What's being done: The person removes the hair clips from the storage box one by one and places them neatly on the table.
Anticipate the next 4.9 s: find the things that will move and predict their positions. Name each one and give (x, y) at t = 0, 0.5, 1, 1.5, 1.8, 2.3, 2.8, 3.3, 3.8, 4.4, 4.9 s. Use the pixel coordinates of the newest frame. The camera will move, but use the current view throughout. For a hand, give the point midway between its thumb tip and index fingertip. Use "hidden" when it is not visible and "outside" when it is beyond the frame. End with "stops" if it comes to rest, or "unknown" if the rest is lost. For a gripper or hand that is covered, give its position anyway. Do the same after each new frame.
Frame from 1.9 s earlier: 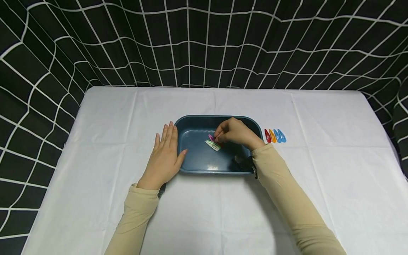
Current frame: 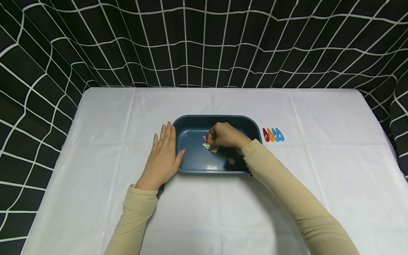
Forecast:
green snap hair clip: (208, 146) (210, 144) (210, 143) (210, 139) (211, 138) (214, 137) (221, 136) (227, 134) (235, 133) (242, 131) (250, 131)
right hand: (218, 145) (219, 143) (220, 141) (220, 138) (220, 137) (223, 136) (229, 134) (235, 133) (241, 132) (248, 130) (255, 129)

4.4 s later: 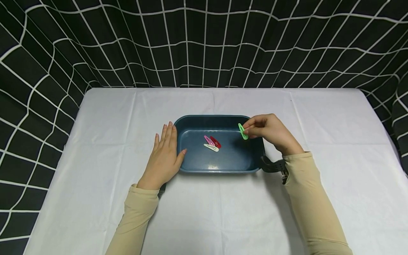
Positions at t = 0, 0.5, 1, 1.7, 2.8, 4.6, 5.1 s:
green snap hair clip: (243, 131) (251, 131) (258, 130) (271, 130) (287, 132) stops
right hand: (249, 130) (256, 129) (262, 129) (273, 128) (289, 130) stops

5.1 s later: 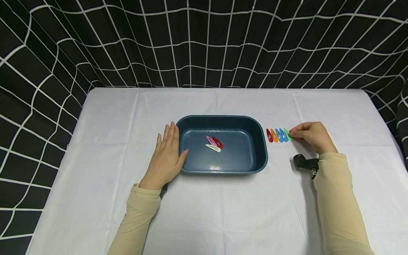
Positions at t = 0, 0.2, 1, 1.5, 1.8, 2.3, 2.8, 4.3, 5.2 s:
right hand: (291, 133) (291, 134) (291, 133) (293, 132) (293, 130) (293, 126) (290, 123) (255, 121) (231, 126)

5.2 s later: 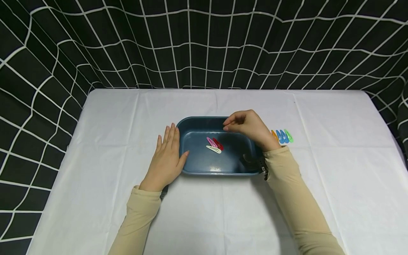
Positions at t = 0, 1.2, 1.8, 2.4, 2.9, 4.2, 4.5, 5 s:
right hand: (232, 127) (227, 140) (227, 142) (226, 144) (227, 144) (227, 142) (227, 140) (226, 138)

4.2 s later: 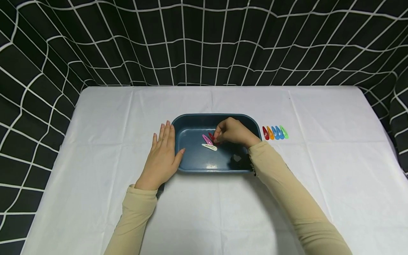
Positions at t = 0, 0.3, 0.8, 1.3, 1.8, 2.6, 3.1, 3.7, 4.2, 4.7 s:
red snap hair clip: (213, 138) (212, 136) (212, 134) (215, 131) (216, 127) (218, 126) (227, 124) (234, 123) (239, 122) (245, 121)
right hand: (223, 139) (223, 138) (222, 135) (224, 132) (224, 128) (227, 127) (235, 125) (241, 124) (246, 124) (251, 122)

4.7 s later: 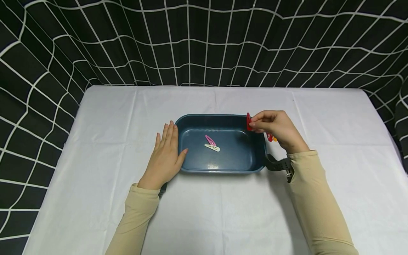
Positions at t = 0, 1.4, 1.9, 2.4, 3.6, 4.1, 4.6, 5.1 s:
red snap hair clip: (249, 123) (266, 124) (273, 125) (282, 126) (293, 130) (294, 133) stops
right hand: (254, 124) (270, 126) (275, 126) (283, 127) (294, 130) stops

